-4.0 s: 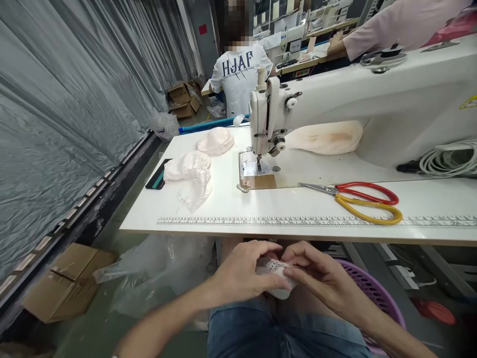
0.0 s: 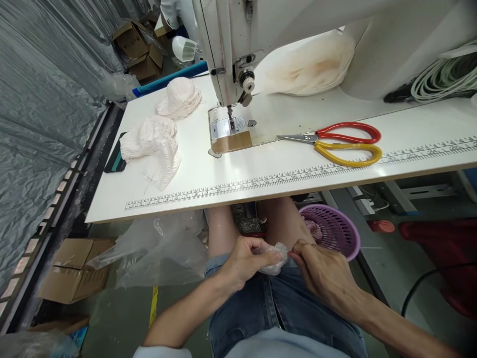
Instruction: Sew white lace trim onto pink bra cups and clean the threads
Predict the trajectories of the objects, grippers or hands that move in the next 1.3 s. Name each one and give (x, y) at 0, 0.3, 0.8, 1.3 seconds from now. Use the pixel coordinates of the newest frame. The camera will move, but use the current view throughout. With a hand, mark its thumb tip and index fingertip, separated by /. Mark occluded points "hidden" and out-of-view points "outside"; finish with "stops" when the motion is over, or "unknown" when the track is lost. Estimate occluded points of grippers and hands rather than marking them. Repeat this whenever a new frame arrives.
left hand: (290, 254)/(278, 260) (280, 244)/(269, 250) (283, 251)/(272, 255) (278, 262)/(271, 265)
right hand: (290, 253)/(293, 262) (333, 229)/(336, 235) (299, 253)/(287, 241) (278, 256)/(284, 267)

